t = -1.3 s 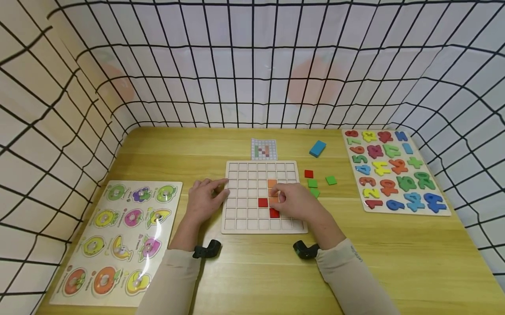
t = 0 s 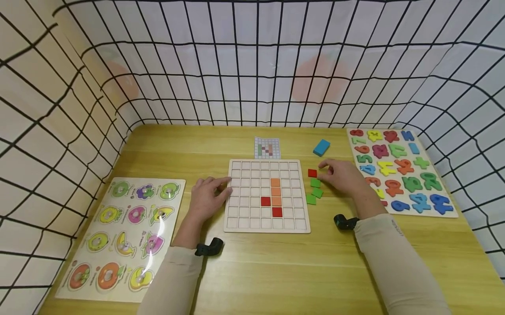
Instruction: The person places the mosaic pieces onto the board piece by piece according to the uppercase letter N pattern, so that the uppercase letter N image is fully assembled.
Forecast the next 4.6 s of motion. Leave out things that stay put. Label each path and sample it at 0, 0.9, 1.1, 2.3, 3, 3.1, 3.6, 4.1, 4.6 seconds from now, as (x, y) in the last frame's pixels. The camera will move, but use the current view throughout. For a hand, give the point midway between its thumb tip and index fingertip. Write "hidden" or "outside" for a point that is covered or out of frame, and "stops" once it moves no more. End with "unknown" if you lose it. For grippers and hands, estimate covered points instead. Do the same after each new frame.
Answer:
red square mosaic tile: (312, 173) (312, 173) (312, 173) (313, 174) (304, 179) (300, 182) (281, 193) (264, 192) (257, 191)
right hand: (321, 172) (316, 173) (316, 173) (316, 175) (307, 180) (303, 183) (284, 195) (266, 194) (259, 192)

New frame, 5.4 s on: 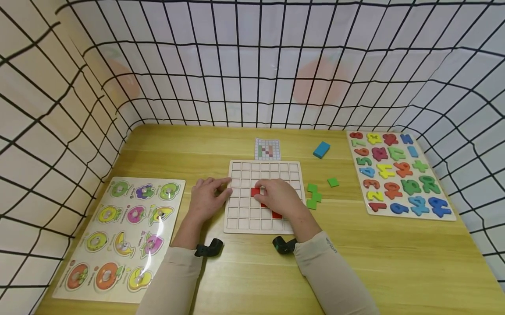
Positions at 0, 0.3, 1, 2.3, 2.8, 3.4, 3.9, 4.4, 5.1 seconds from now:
green square mosaic tile: (333, 182) (333, 182) (333, 182) (333, 182) (333, 183) (333, 183) (332, 183) (313, 179) (278, 186)
right hand: (258, 192) (262, 190) (296, 180) (335, 182) (334, 182) (334, 183) (334, 183) (315, 179) (280, 188)

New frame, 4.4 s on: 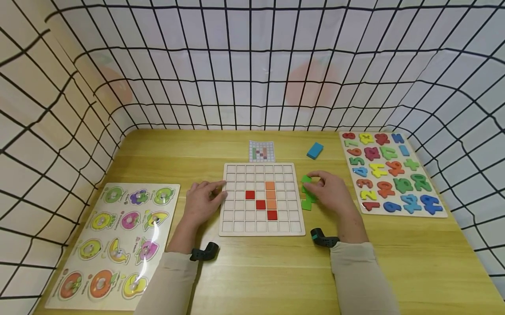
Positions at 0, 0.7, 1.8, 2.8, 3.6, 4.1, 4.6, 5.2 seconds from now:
green square mosaic tile: (307, 180) (273, 188) (240, 185) stops
right hand: (309, 180) (275, 189) (243, 184) (248, 180) (290, 196) (312, 200) (313, 201) (309, 204)

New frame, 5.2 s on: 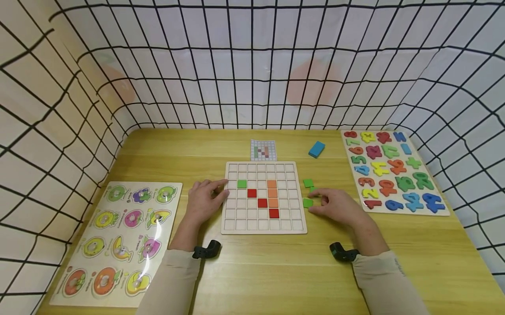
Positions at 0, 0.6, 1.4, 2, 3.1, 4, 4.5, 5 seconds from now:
green square mosaic tile: (308, 203) (308, 203) (308, 203) (308, 203) (277, 198) (245, 193) stops
right hand: (311, 203) (310, 203) (309, 203) (311, 202) (278, 199) (247, 194) stops

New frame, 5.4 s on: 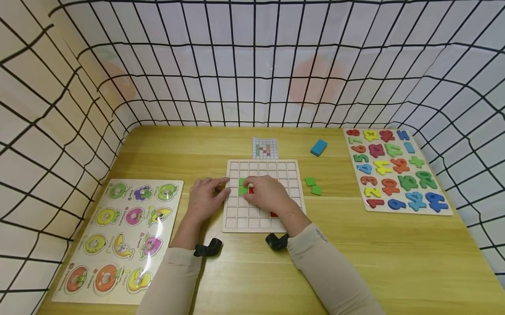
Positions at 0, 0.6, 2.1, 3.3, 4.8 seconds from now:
green square mosaic tile: (316, 190) (316, 190) (316, 190) (316, 190) (294, 192)
right hand: (246, 191) (264, 193) (319, 186) (319, 191) (296, 193)

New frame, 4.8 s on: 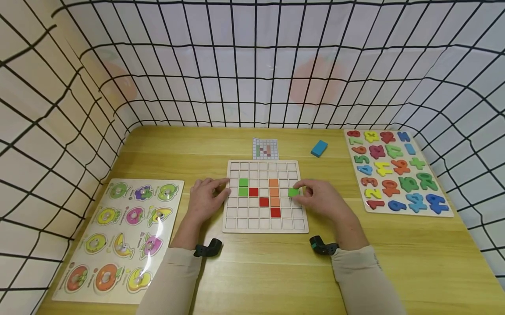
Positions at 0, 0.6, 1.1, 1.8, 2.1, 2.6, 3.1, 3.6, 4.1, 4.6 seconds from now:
green square mosaic tile: (294, 192) (277, 199) (258, 200) (243, 201) stops
right hand: (296, 194) (280, 200) (262, 203) (246, 201) (245, 201) (245, 201) (256, 196) (275, 191) (300, 184) (312, 183)

